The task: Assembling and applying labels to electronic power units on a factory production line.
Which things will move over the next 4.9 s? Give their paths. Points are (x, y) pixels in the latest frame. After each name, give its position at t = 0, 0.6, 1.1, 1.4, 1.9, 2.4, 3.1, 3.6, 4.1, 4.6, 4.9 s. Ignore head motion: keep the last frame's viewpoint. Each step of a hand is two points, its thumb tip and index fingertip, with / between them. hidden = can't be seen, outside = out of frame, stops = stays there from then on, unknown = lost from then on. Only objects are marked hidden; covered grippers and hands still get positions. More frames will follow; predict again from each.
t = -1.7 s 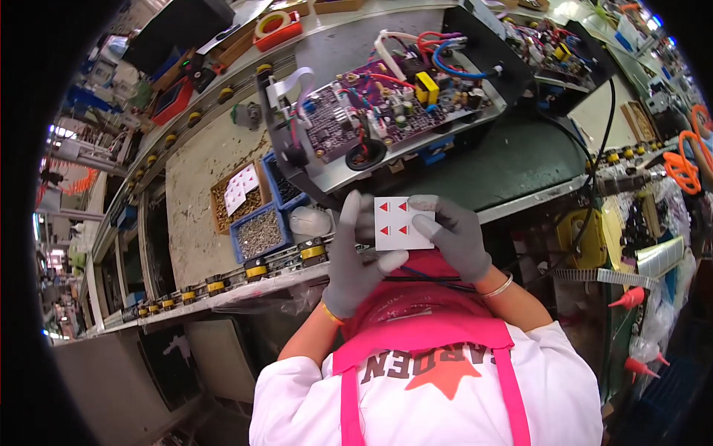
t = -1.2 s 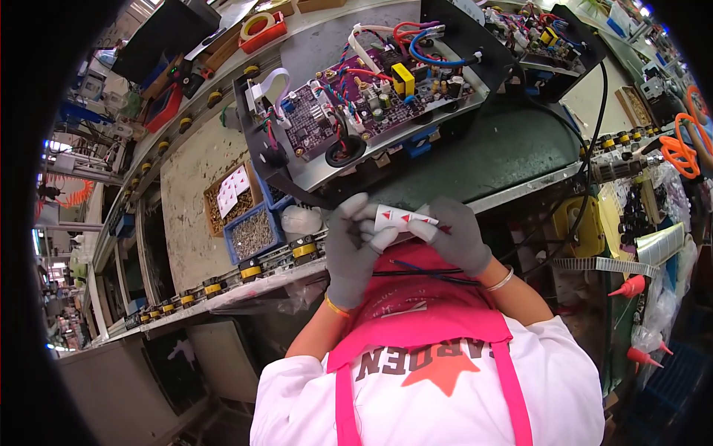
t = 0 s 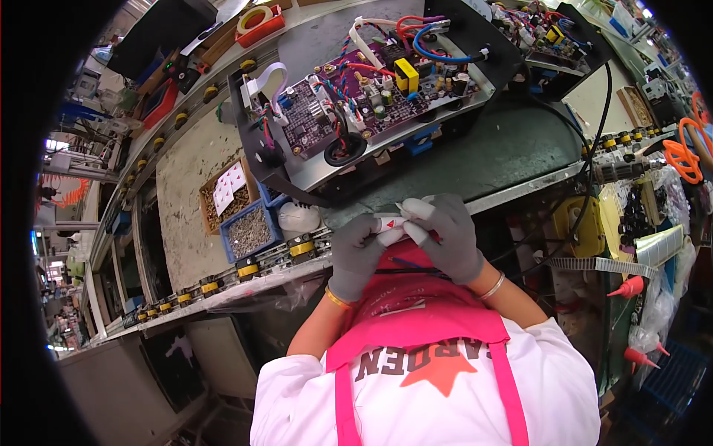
white sticker sheet with red triangles: (392, 224) (384, 212) (391, 209) (392, 214) (400, 210) (437, 216) (424, 228) (400, 231) (413, 239) (419, 206) (420, 202)
round sticker with red triangle: hidden (418, 185) (443, 165) (546, 100) (538, 93) hidden hidden hidden hidden hidden hidden
round sticker with red triangle: hidden hidden hidden hidden hidden (426, 220) (405, 44) stops
left hand: (397, 233)/(392, 225) (375, 218)/(376, 216) (376, 217)/(373, 215) (373, 220)/(370, 212) (377, 218)/(375, 212) (428, 230)/(415, 221) (412, 243)/(411, 228) (397, 250)/(390, 245) (410, 242)/(399, 239) (403, 225)/(398, 214) (404, 223)/(397, 217)
right hand: (413, 223)/(412, 199) (428, 180)/(424, 167) (450, 145)/(455, 141) (545, 102)/(559, 99) (542, 92)/(558, 97) (440, 212)/(443, 193) (418, 47)/(423, 42) (442, 11)/outside (416, 230)/(407, 210) (558, 49)/(553, 46) (546, 11)/(547, 12)

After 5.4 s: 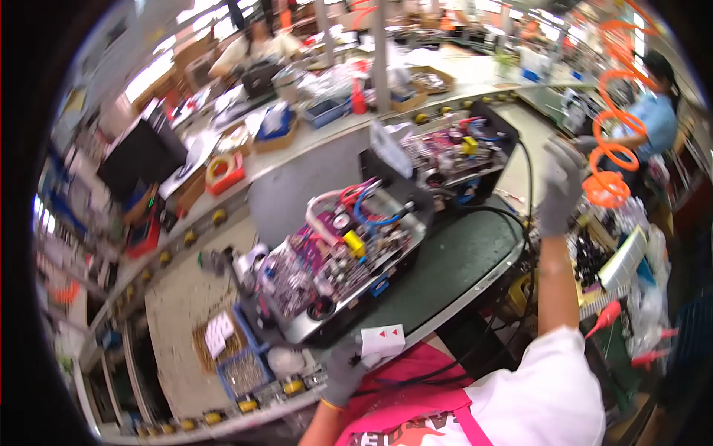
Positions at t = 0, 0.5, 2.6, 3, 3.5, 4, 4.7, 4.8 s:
white sticker sheet with red triangles: (382, 342) (225, 322) stops
pneumatic screwdriver with orange coiled hose: (568, 221) (568, 214) (427, 335) (405, 356) (407, 361) (405, 361) (377, 356) (375, 355)
left hand: (377, 356)/(368, 349) (226, 345)/(224, 340) (340, 351)/(348, 353) (320, 341)/(337, 344) (330, 348)/(337, 358) (253, 338)/(257, 326) (304, 300)/(286, 287) (305, 301)/(287, 286)
right hand: (556, 167)/(557, 152) (584, 207)/(581, 201) (428, 378)/(428, 330) (414, 407)/(392, 359) (415, 409)/(393, 366) (415, 427)/(399, 368) (380, 422)/(370, 363) (379, 423)/(366, 365)

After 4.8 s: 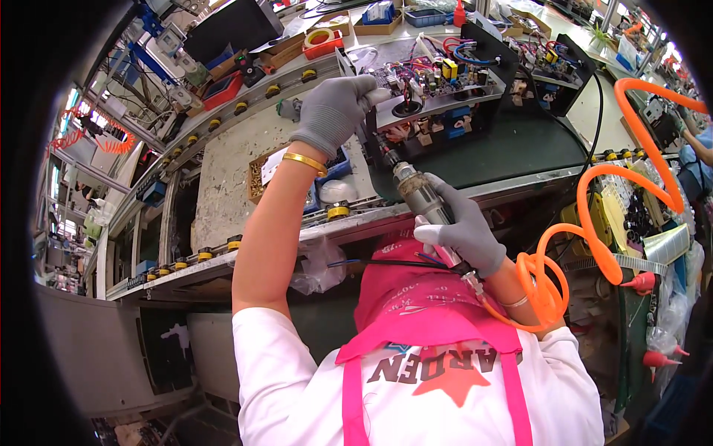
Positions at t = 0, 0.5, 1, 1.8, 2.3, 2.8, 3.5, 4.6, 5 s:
pneumatic screwdriver with orange coiled hose: (426, 204) (417, 206) (464, 229) (449, 261) (446, 259) (446, 258) (444, 244) (426, 206) (418, 211)
left hand: (388, 95)/(372, 89) (388, 92)/(372, 87) (336, 171)/(341, 165) (364, 222)/(377, 214) (363, 208)/(378, 215) (379, 200)/(382, 215) (364, 174)/(375, 183) (391, 99)/(368, 94) (378, 92)/(372, 95)
right hand: (423, 234)/(423, 181) (409, 220)/(406, 181) (465, 263)/(461, 213) (460, 299)/(450, 238) (457, 297)/(445, 234) (455, 297)/(443, 232) (450, 286)/(443, 220) (431, 219)/(420, 185) (416, 211)/(406, 185)

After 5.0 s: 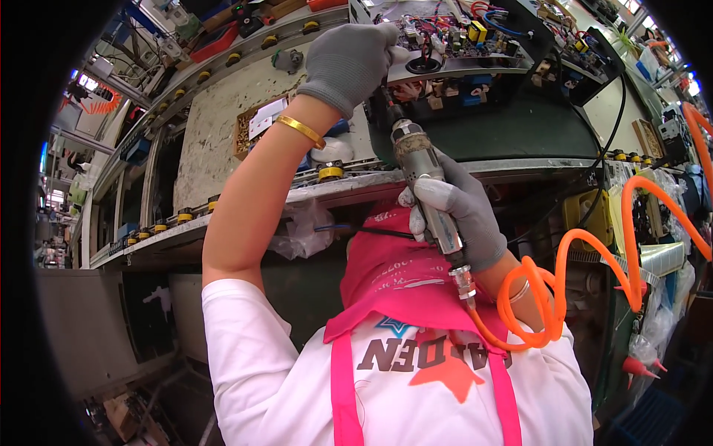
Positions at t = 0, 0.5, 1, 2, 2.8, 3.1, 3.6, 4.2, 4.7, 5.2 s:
pneumatic screwdriver with orange coiled hose: (427, 184) (495, 209) (505, 215) (520, 195) (524, 191) (522, 198) (535, 194) (540, 125) (535, 118) (534, 112)
left hand: (392, 45)/(384, 48) (411, 188)/(407, 185) (416, 246)/(404, 238) (413, 229)/(408, 226) (453, 123)/(458, 139) (463, 126)/(458, 140) (479, 93)/(482, 122) (524, 22)/(519, 15) stops
right hand: (427, 184)/(414, 152) (500, 260)/(493, 194) (503, 270)/(494, 213) (505, 251)/(497, 203) (510, 248)/(502, 192) (513, 243)/(503, 193) (541, 228)/(529, 176) (559, 130)/(538, 106) (553, 115)/(532, 96) (563, 96)/(541, 91)

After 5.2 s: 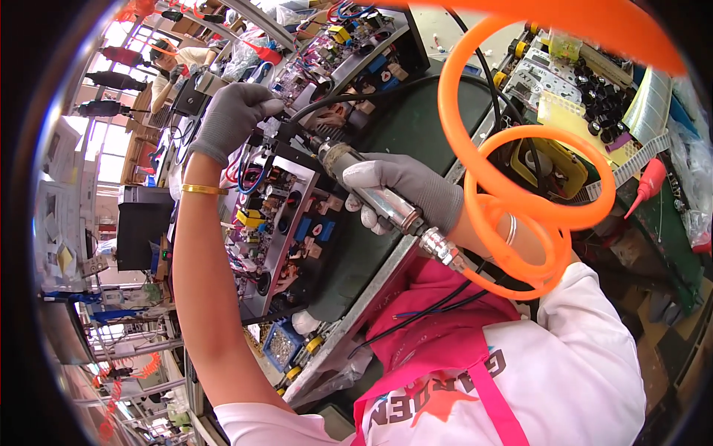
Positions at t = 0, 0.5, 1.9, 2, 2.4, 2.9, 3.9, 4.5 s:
pneumatic screwdriver with orange coiled hose: (368, 186) (523, 200) (522, 68) stops
open black power unit with purple circuit board: (271, 229) (271, 229) (271, 229) (271, 229) (271, 229) (271, 229) (250, 242) (247, 241)
left hand: (278, 106)/(272, 102) (277, 103)/(272, 102) (211, 340)/(212, 331) (231, 340)/(227, 329) (243, 335)/(241, 328) (254, 336)/(255, 329) (189, 271)/(185, 247) (282, 326)/(269, 280)
right hand: (350, 172)/(342, 176) (534, 187)/(505, 169) (545, 88)/(535, 76) (565, 74)/(553, 72) (590, 94)/(578, 84) (475, 107)/(463, 97) (347, 287)/(361, 273) (354, 325)/(365, 324)

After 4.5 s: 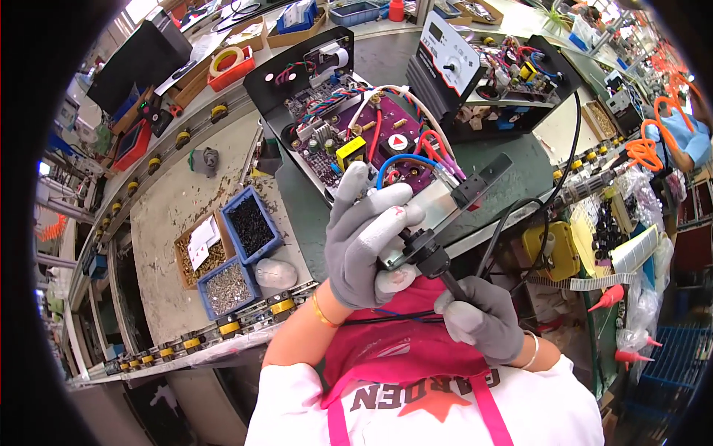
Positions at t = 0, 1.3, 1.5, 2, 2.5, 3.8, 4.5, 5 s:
open black power unit with purple circuit board: (373, 151) (433, 189) (447, 193) (444, 204) (368, 174) (368, 160) (380, 157) (393, 165)
dark-handled pliers: hidden hidden (605, 346) (594, 364) (628, 357) (541, 423) (378, 281) (381, 266)
left hand: (415, 282)/(411, 216) (436, 251)/(445, 244) (443, 258)/(454, 246) (427, 295)/(421, 191) (334, 210)/(339, 160) (425, 270)/(434, 215) (413, 262)/(415, 217) (410, 260)/(417, 213)
right hand: (453, 308)/(442, 310) (597, 293)/(598, 291) (608, 311)/(612, 308) (599, 367)/(603, 359) (656, 359)/(653, 356) (653, 137)/(618, 149) (343, 330)/(352, 338) (350, 358)/(349, 349)

